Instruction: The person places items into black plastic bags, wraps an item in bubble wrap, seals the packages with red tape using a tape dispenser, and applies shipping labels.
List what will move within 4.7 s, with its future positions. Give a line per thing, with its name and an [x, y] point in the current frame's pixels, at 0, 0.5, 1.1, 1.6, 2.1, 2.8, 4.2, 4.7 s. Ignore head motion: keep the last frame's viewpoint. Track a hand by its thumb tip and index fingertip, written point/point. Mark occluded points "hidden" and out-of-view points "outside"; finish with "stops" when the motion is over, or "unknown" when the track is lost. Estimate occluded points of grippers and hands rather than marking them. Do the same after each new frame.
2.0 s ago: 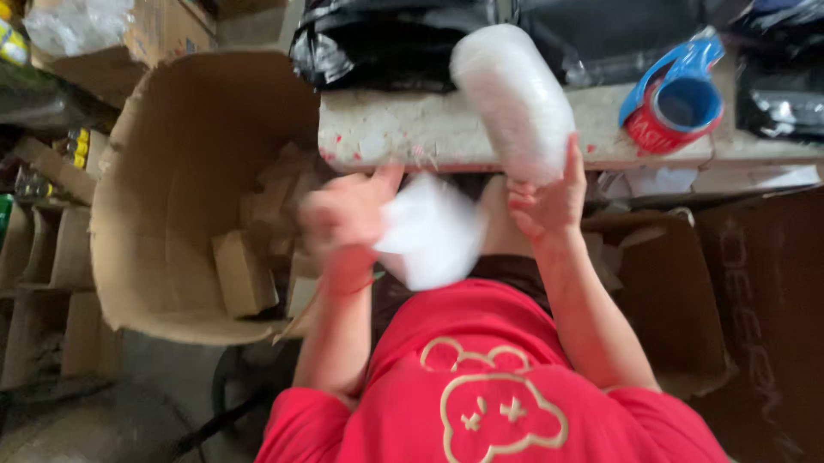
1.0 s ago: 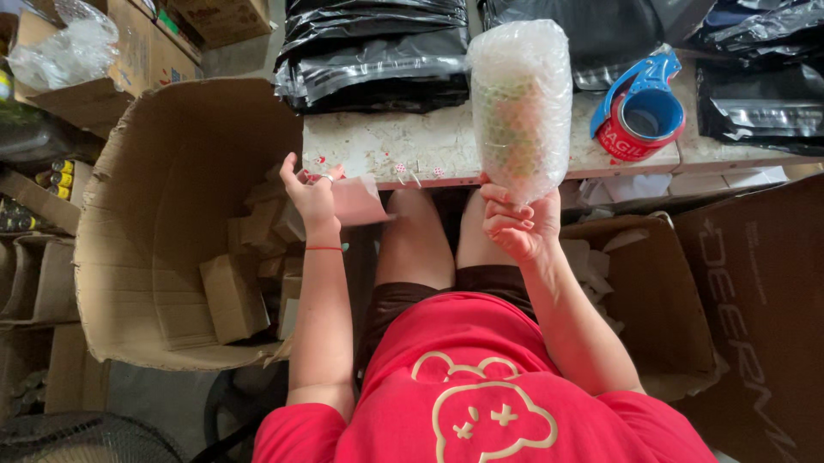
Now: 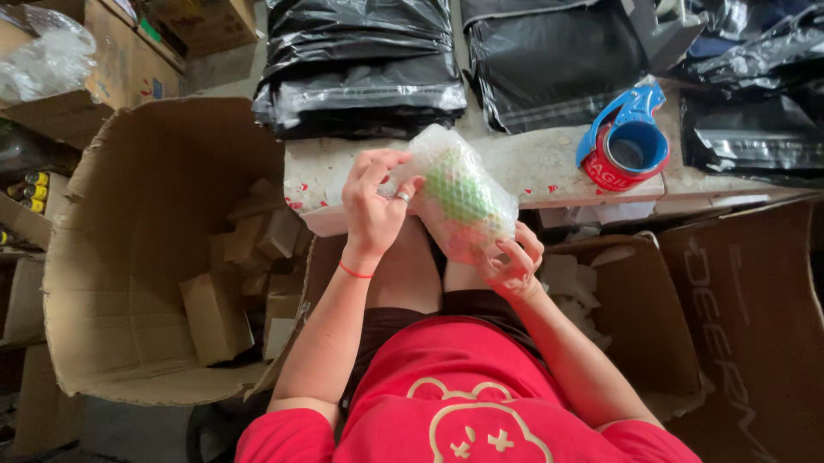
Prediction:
bubble-wrapped green item: [457, 195] [457, 187] [472, 208] [502, 207] [544, 223] [541, 215] [587, 131] [570, 119]
black plastic mailer bag: [554, 64] [554, 64] [554, 64] [554, 64] [554, 64] [554, 64] [547, 41] [544, 27]
left hand: [415, 179]/[405, 156] [413, 170]/[404, 148] [447, 254]/[409, 224] [453, 175]/[439, 166] [536, 118]/[538, 118] [521, 104]/[545, 91] [502, 90]/[511, 67] [497, 117]/[532, 40]
right hand: [475, 238]/[491, 240] [471, 236]/[496, 233] [521, 205]/[527, 191] [529, 244]/[560, 214] [582, 210]/[558, 206] [615, 232]/[580, 210] [638, 155]/[642, 141] [603, 145]/[605, 130]

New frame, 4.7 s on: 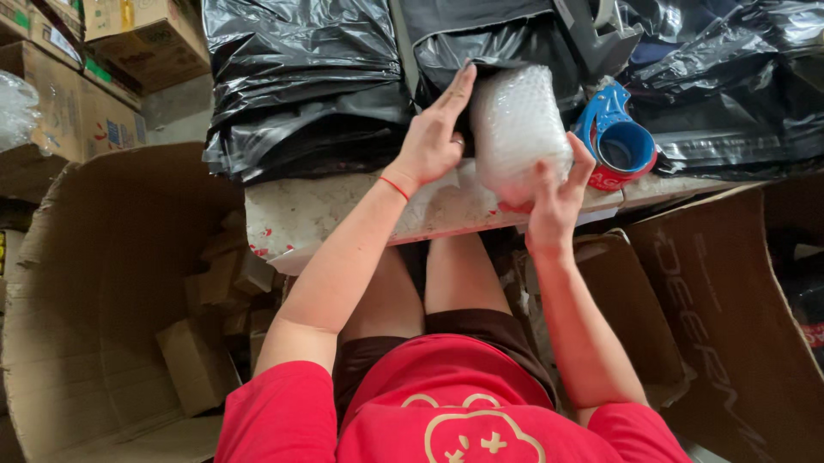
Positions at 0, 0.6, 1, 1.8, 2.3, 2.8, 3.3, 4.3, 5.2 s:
bubble-wrapped green item: [520, 135] [534, 177] [525, 180] hidden hidden hidden hidden hidden hidden
black plastic mailer bag: [483, 49] [478, 100] [486, 121] [449, 166] [463, 173] [463, 193] [469, 182] [466, 168] [483, 218]
thin adhesive liner strip: hidden hidden hidden hidden hidden hidden [453, 290] [513, 252] hidden
left hand: [451, 137]/[472, 62] [477, 212]/[520, 152] [465, 247]/[499, 194] [419, 265]/[412, 255] [428, 275]/[415, 264] [433, 306]/[415, 288] [451, 241]/[490, 232] [487, 250]/[511, 211] [453, 316]/[451, 321]
right hand: [553, 158]/[555, 141] [571, 174]/[539, 159] [559, 184]/[529, 170] [442, 168]/[442, 162] [463, 174]/[461, 177] [452, 313]/[426, 301] [462, 310]/[457, 306] [526, 247]/[528, 241] [613, 328]/[624, 308]

